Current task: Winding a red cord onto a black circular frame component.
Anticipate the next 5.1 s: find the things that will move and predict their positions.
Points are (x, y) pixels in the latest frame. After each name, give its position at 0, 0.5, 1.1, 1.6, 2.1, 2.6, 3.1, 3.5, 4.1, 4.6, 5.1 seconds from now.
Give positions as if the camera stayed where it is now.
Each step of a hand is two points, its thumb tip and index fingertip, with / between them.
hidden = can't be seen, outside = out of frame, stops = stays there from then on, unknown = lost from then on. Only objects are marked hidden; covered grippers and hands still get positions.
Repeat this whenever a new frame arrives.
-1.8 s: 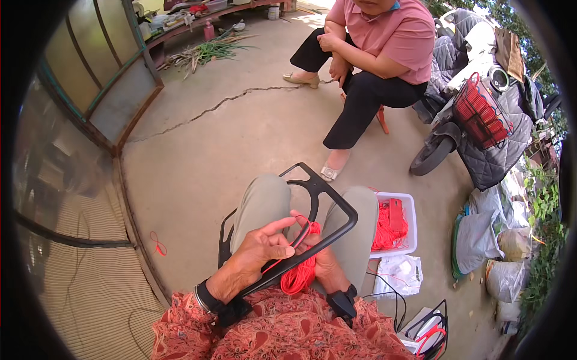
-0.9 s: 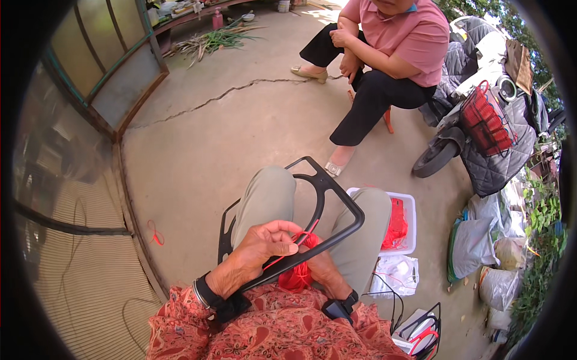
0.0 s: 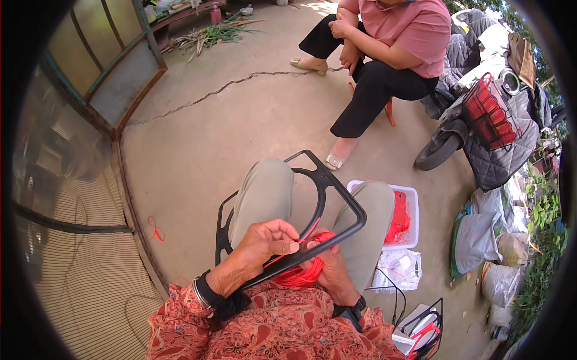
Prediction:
black plastic frame with circular ring: (284, 220) (284, 223) (283, 221) (284, 227) (297, 180) (263, 205) (249, 219) stops
bundle of red cord: (302, 268) (301, 277) (306, 274) (312, 268) (352, 225) (350, 225) (339, 234) (334, 241) (333, 241) (334, 236) (332, 225)
left hand: (297, 246)/(296, 238) (296, 248)/(295, 240) (303, 241)/(301, 241) (299, 234)/(299, 233) (335, 193)/(335, 189) (315, 210)/(315, 210) (303, 220)/(303, 219) (303, 226)/(303, 226) (302, 225)/(305, 222) (309, 229)/(310, 223) (308, 223)/(309, 212)
right hand: (311, 242)/(308, 237) (306, 258)/(307, 259) (306, 264)/(306, 258) (316, 240)/(315, 240) (352, 194)/(351, 192) (343, 209)/(337, 207) (331, 213)/(329, 213) (337, 208)/(325, 208) (334, 208)/(326, 215) (335, 198)/(329, 206) (334, 188)/(332, 192)

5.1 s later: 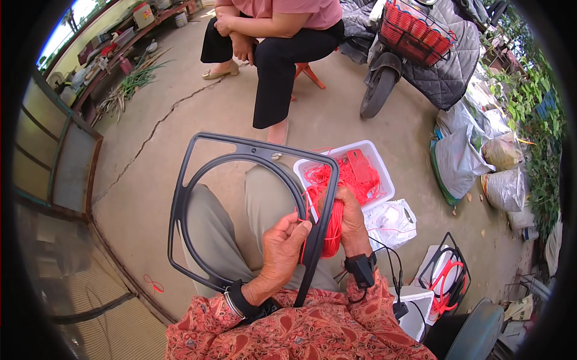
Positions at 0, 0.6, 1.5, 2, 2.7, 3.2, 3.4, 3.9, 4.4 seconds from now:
bundle of red cord: (332, 225) (341, 233) (344, 239) (350, 225) (347, 209) (313, 190) (317, 189) (311, 194) (317, 189)
left hand: (308, 223)/(308, 212) (300, 211)/(302, 206) (300, 211)/(308, 215) (301, 213)/(309, 216) (301, 213)/(309, 215) (302, 213)/(309, 213) (302, 213)/(309, 214) (308, 217)/(310, 210) (303, 212)/(306, 214)
right hand: (334, 188)/(331, 192) (345, 202)/(344, 204) (349, 219)/(348, 219) (348, 197)/(347, 194) (328, 197)/(329, 198) (306, 192)/(305, 181) (307, 194)/(305, 183) (303, 193)/(304, 186) (295, 189)/(299, 176)

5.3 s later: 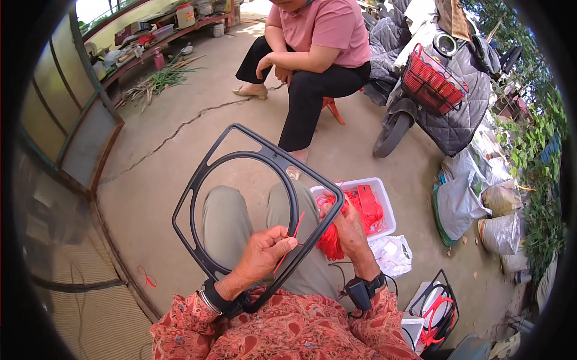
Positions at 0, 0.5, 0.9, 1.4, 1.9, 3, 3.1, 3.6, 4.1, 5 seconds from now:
black plastic frame with circular ring: (249, 216) (240, 225) (235, 227) (240, 234) (241, 232) (249, 228) (249, 230) (252, 225) (257, 225) (241, 228)
bundle of red cord: (330, 236) (311, 227) (309, 223) (305, 232) (301, 226) (517, 211) (510, 193) (344, 87) (277, 204) (269, 224)
left hand: (293, 240)/(294, 243) (286, 245)/(289, 246) (279, 238)/(283, 239) (289, 239)/(291, 244) (294, 243)/(293, 249) (300, 252)/(293, 255) (301, 252)/(293, 257) (298, 255)/(287, 259) (302, 275)/(294, 269) (264, 228)/(264, 238)
right hand: (327, 206)/(326, 195) (304, 223)/(313, 202) (306, 209)/(307, 199) (311, 222)/(311, 211) (301, 231)/(308, 214) (543, 120)/(526, 119) (538, 77)/(534, 103) outside (278, 233)/(264, 232) (290, 274)/(282, 269)

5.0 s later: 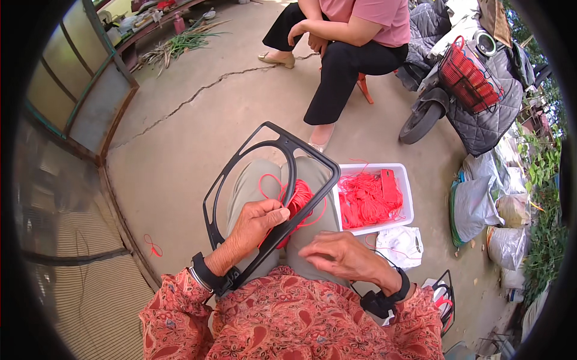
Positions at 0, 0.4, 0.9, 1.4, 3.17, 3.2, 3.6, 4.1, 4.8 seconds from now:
bundle of red cord: (294, 205) (286, 198) (295, 227) (373, 235) (331, 222) (331, 221) (330, 228) (332, 228) (458, 258)
left hand: (288, 210)/(286, 220) (270, 196)/(270, 209) (272, 187)/(273, 204) (294, 196)/(297, 207) (305, 219)/(313, 223) (305, 219)/(313, 223) (314, 223)/(319, 226) (318, 223)/(321, 227) (318, 225)/(323, 229)
right hand: (311, 264)/(304, 258) (281, 238)/(276, 230) (295, 263)/(290, 251) (395, 222)/(380, 212) (332, 211)/(330, 195) (332, 209)/(330, 193) (339, 216)/(335, 200) (336, 208)/(347, 197) (502, 233)/(478, 213)

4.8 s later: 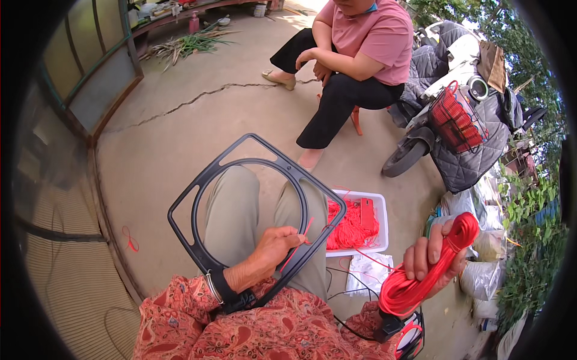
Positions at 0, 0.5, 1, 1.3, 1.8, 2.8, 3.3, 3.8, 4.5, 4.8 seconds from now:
black plastic frame with circular ring: (252, 217) (254, 219) (255, 219) (258, 221) (257, 219) (267, 220) (263, 222) stops
bundle of red cord: (429, 270) (489, 246) (280, 143) (272, 191) (326, 118) (361, 79) (332, 81) (346, 97) (288, 106) (269, 190)
left hand: (301, 237)/(306, 242) (307, 240)/(305, 243) (304, 234)/(299, 243) (312, 239)/(309, 245) (307, 235)/(306, 251) (306, 246)/(310, 248) (308, 240)/(309, 249) (310, 246)/(305, 250) (310, 239)/(305, 251) (312, 246)/(310, 252)
right hand: (470, 248)/(447, 231) (527, 199)/(508, 180) (276, 150)/(281, 104) (270, 207)/(254, 205) (344, 85)/(330, 60) (396, 32)/(387, 18) (350, 35)/(339, 19) (368, 53)/(356, 36) (265, 96)/(262, 50) (261, 200)/(253, 201)

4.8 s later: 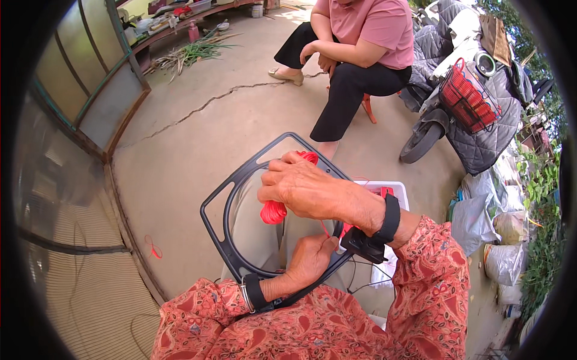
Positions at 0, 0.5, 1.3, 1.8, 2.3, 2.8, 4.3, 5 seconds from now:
black plastic frame with circular ring: (281, 220) (266, 219) (262, 211) (255, 206) (260, 204) (268, 209) stops
bundle of red cord: (285, 187) (290, 191) (282, 196) (282, 194) (361, 236) (417, 242) (334, 228) (334, 226)
left hand: (334, 240)/(332, 246) (306, 222)/(310, 234) (267, 190)/(275, 207) (253, 185)/(264, 203) (268, 189)/(278, 205) (292, 203)/(300, 208) (320, 234)/(320, 239) (319, 235)/(321, 237)
right hand: (278, 198)/(271, 200) (314, 188)/(307, 183) (288, 237)/(286, 231) (286, 228)/(280, 219) (366, 234)/(372, 218) (435, 229)/(427, 226) (339, 227)/(340, 208) (329, 220)/(344, 210)

